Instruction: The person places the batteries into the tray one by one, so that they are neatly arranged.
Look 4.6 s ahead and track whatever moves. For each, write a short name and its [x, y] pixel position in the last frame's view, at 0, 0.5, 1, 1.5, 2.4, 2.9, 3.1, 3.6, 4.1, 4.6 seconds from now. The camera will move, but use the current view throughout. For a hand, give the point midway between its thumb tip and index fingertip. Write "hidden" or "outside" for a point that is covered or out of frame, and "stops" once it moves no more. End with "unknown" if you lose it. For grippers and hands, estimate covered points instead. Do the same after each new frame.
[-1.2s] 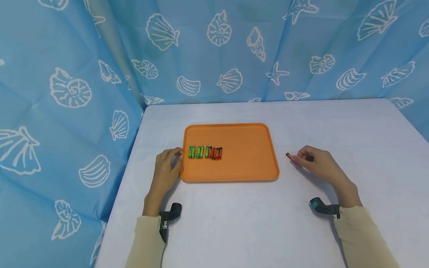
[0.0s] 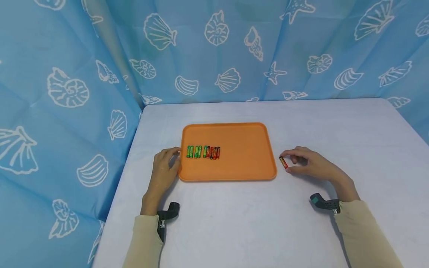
red and black battery: [284, 162] [282, 156] [274, 152] [260, 148] [245, 150] [238, 151] [236, 151] [231, 152] [226, 154] [224, 154]
right hand: [285, 163] [283, 157] [275, 153] [261, 150] [247, 152] [240, 152] [238, 153] [234, 154] [228, 155] [227, 155]

